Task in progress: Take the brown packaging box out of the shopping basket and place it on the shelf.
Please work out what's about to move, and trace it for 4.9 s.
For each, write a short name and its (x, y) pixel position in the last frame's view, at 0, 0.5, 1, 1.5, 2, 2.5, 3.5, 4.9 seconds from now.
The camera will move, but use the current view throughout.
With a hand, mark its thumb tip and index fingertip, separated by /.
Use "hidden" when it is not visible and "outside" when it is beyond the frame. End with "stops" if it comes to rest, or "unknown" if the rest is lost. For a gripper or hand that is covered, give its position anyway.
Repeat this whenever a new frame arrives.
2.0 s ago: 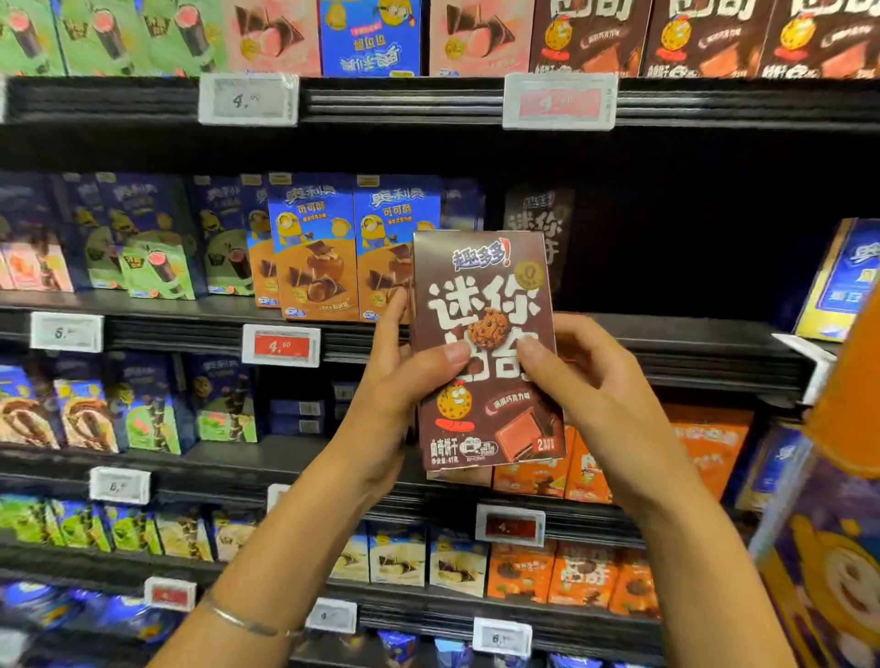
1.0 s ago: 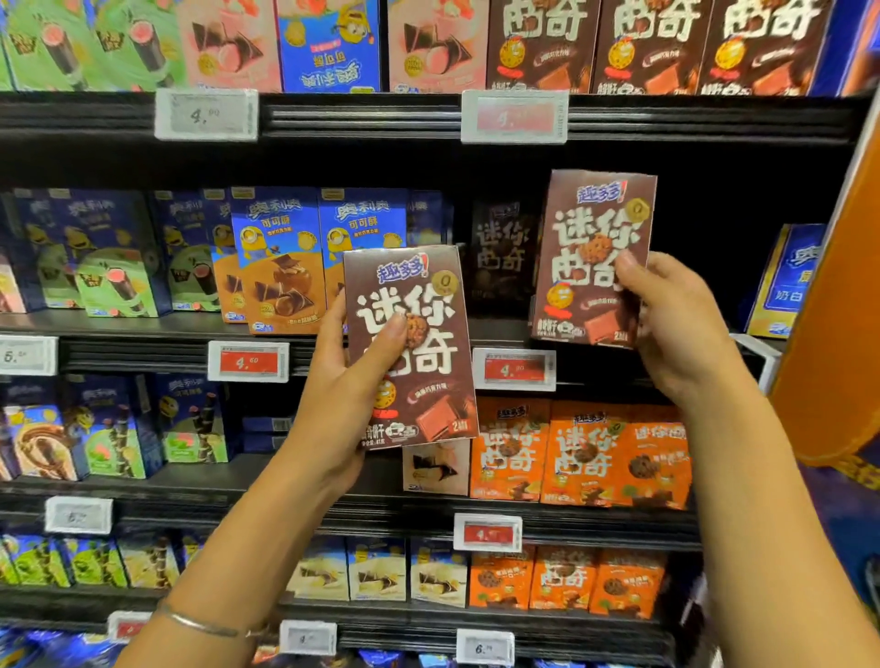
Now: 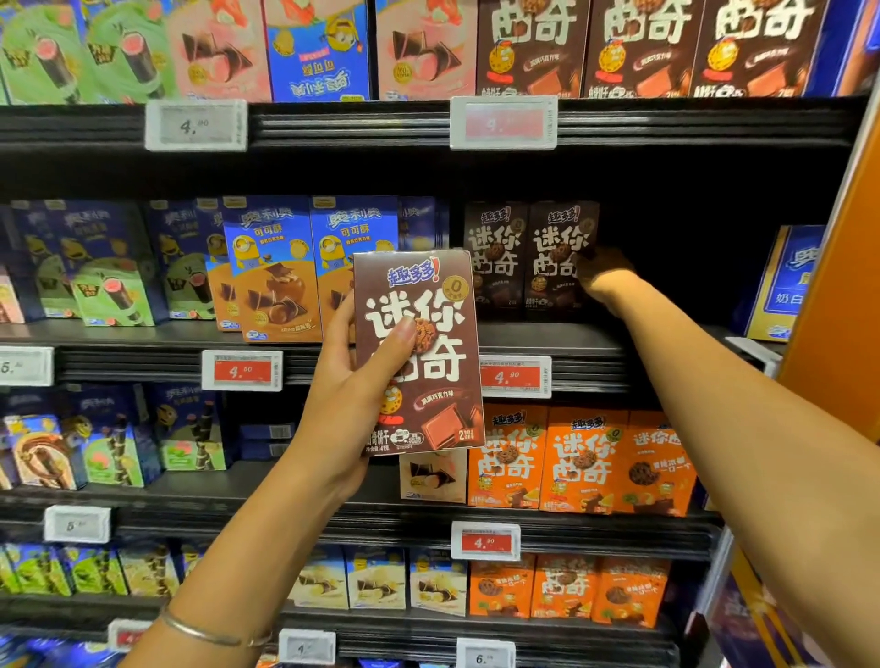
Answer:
brown mini cookie box: (418, 350) (414, 342) (438, 353) (467, 362) (631, 246) (628, 261) (615, 255) hidden
brown mini cookie box: hidden hidden hidden (409, 408) (408, 342) (419, 349) (430, 346) (654, 253)
left hand: (410, 328)/(380, 291) (408, 317)/(376, 281) (432, 327)/(392, 286) (396, 302)/(408, 289) (387, 317)/(355, 284) (398, 323)/(366, 288) (413, 321)/(382, 284) (626, 230)/(585, 196)
right hand: (579, 256)/(586, 252) (563, 255)/(579, 245) (490, 341)/(488, 322) (493, 367)/(507, 328) (640, 265)/(665, 235) (648, 287)/(655, 283) (616, 263)/(651, 231) (649, 255)/(697, 212)

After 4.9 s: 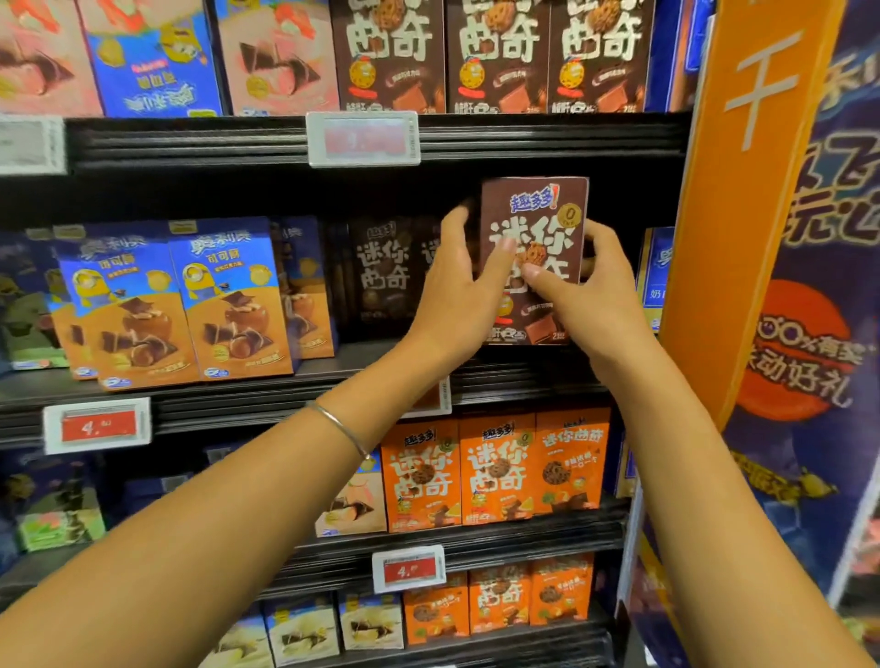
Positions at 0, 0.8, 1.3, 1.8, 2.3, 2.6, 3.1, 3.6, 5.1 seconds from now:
brown mini cookie box: (532, 262) (577, 270) (556, 269) (534, 266) (526, 265) (526, 265) (526, 266) (514, 294) hidden
left hand: (503, 240)/(468, 209) (482, 250)/(460, 193) (455, 258)/(439, 210) (456, 258)/(444, 207) (443, 258)/(437, 207) (442, 256)/(438, 206) (474, 224)/(433, 170) (377, 384)/(351, 337) outside
right hand: (528, 263)/(567, 220) (576, 272)/(617, 247) (561, 275)/(580, 260) (530, 268)/(559, 252) (520, 263)/(547, 253) (519, 263)/(545, 253) (553, 247)/(562, 251) (522, 323)/(495, 317) outside

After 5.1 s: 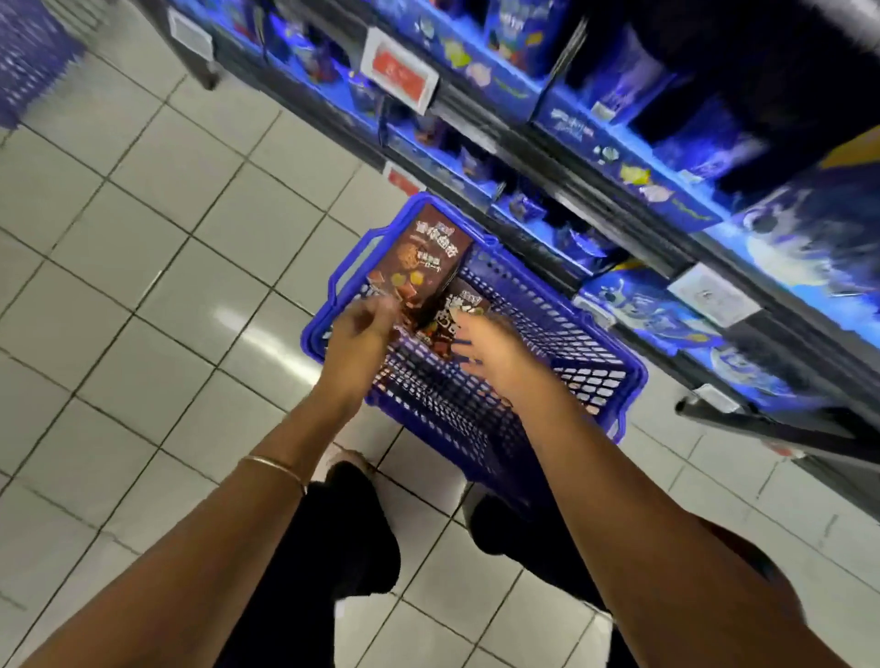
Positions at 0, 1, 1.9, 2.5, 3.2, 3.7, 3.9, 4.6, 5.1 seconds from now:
brown mini cookie box: (421, 256) (438, 256) (403, 240) (383, 228) (394, 243) (401, 301) (399, 306) (371, 279) (365, 281)
brown mini cookie box: hidden hidden (399, 304) (418, 288) (454, 281) (411, 255) (415, 262) (372, 227) (373, 233)
brown mini cookie box: hidden hidden hidden hidden (384, 323) (384, 323) (384, 323) (413, 290) (444, 294)
left hand: (390, 296)/(398, 311) (425, 226)/(420, 219) (400, 224)/(410, 232) (377, 208)/(392, 222) (386, 210)/(403, 231) (393, 218)/(425, 231) (399, 224)/(429, 256) (379, 228)/(381, 212) (378, 239)/(365, 205)
right hand: (449, 309)/(451, 320) (427, 258)/(449, 266) (466, 262)/(458, 276) (415, 289)/(434, 291) (462, 292)/(464, 288) (419, 269)/(421, 251) (426, 266)/(428, 253) (408, 294)/(420, 300) (441, 312)/(446, 311)

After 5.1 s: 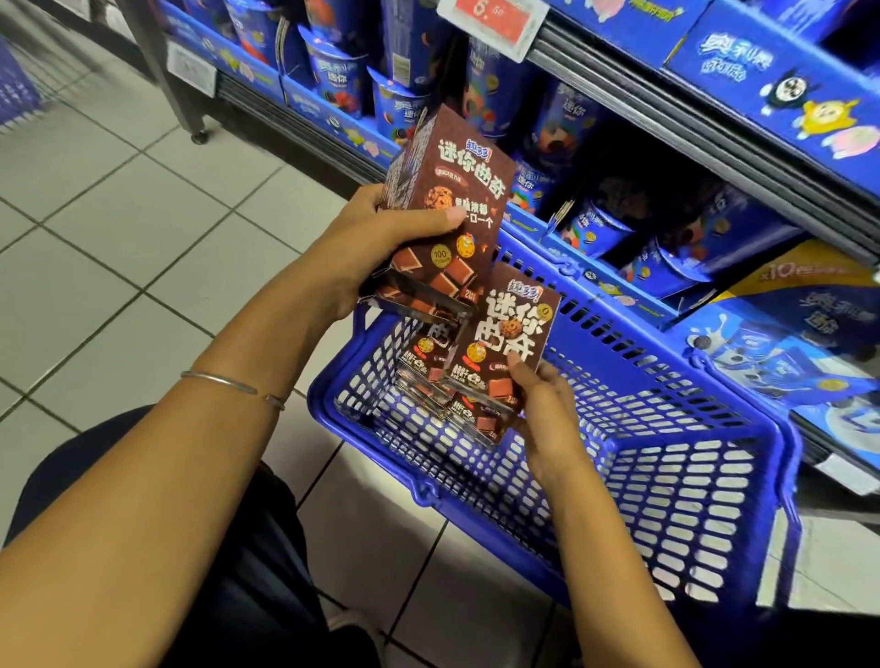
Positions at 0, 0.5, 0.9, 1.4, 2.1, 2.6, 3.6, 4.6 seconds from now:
brown mini cookie box: (413, 303) (406, 292) (432, 308) (434, 295) (438, 298) (427, 299) (474, 308) hidden
brown mini cookie box: (448, 209) (448, 211) (422, 279) (433, 273) (436, 276) (429, 277) (482, 290) hidden
brown mini cookie box: (503, 337) (551, 212) (491, 199) (455, 155) (458, 160) (455, 169) (520, 191) hidden
brown mini cookie box: (429, 354) (429, 354) (429, 354) (445, 349) (452, 350) (609, 216) (660, 200) hidden
left hand: (463, 211)/(416, 200) (458, 175)/(434, 199) (424, 152)/(483, 199) (393, 156)/(447, 194) (388, 159)/(453, 198) (383, 151)/(453, 186) (497, 157)/(507, 203) unknown
right hand: (507, 359)/(506, 363) (569, 251)/(542, 248) (511, 215)/(485, 215) (470, 323)/(482, 341) (455, 339)/(492, 340) (641, 225)/(620, 219) (631, 224)/(597, 214) unknown

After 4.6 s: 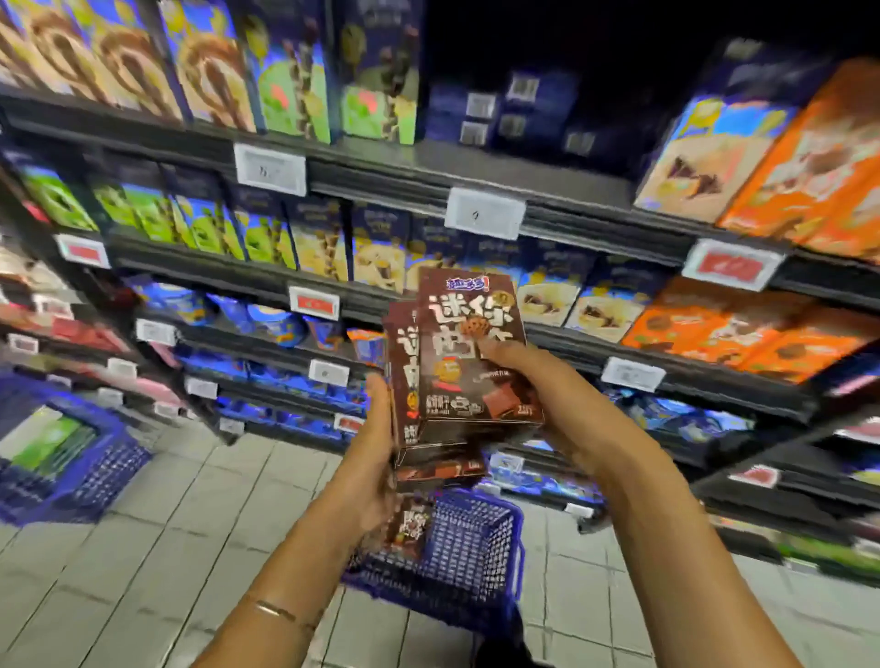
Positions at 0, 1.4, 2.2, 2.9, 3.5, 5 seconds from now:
brown mini cookie box: (440, 477) (766, 334) (733, 318) (780, 324) (728, 310) (719, 317)
brown mini cookie box: (437, 456) (769, 303) (734, 291) (784, 299) (731, 283) (687, 203)
brown mini cookie box: (404, 372) (826, 170) (786, 167) (853, 169) (787, 158) outside
brown mini cookie box: (474, 351) outside outside outside outside outside
left hand: (380, 370)/(442, 392) (723, 165)/(786, 238) (693, 173)/(752, 239) (766, 151)/(786, 225) (672, 158)/(743, 223) (767, 157)/(714, 212)
right hand: (474, 348)/(456, 359) outside outside outside outside outside

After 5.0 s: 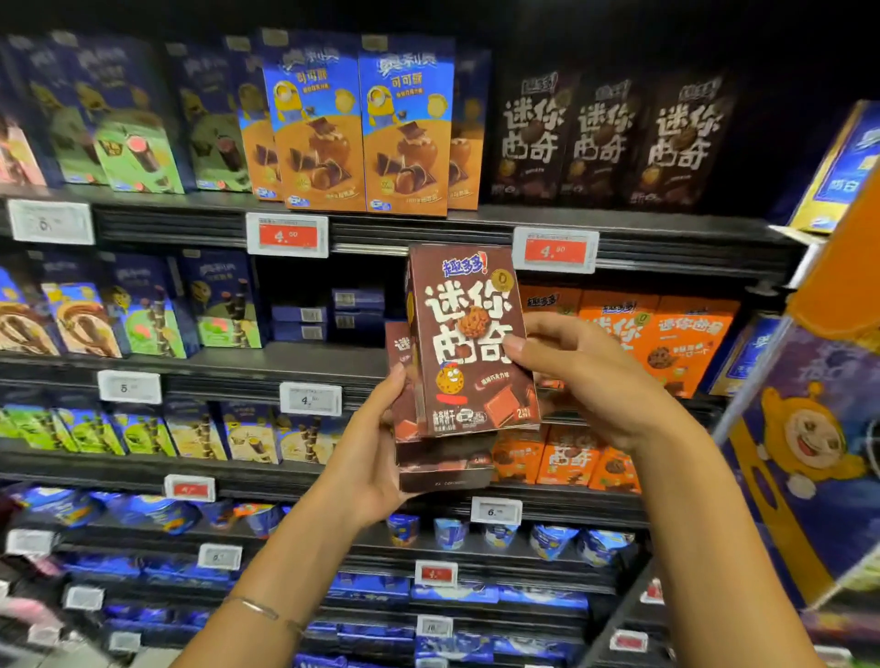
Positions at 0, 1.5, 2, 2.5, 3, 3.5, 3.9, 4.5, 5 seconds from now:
brown mini cookie box: (447, 475) (468, 446) (470, 448) (470, 446) (474, 444) (489, 441) (437, 390) (456, 343) (462, 340)
brown mini cookie box: (407, 393) (466, 356) (469, 358) (468, 357) (472, 356) (476, 356) (484, 341) (596, 113) (531, 136)
brown mini cookie box: (470, 339) (627, 141) (605, 140) (604, 140) (608, 135) (622, 120) stops
left hand: (423, 368)/(451, 387) (442, 339)/(469, 363) (447, 341)/(477, 367) (445, 338)/(477, 365) (449, 339)/(481, 363) (462, 341)/(486, 360) (442, 338)/(457, 345) (458, 341)/(453, 325) (463, 338)/(456, 323)
right hand: (501, 338)/(494, 332) (657, 155)/(674, 155) (641, 165)/(650, 168) (635, 160)/(664, 165) (629, 155)/(653, 151) (485, 323)/(506, 308) (489, 328)/(500, 299) (599, 125)/(636, 102) (543, 153)/(571, 149)

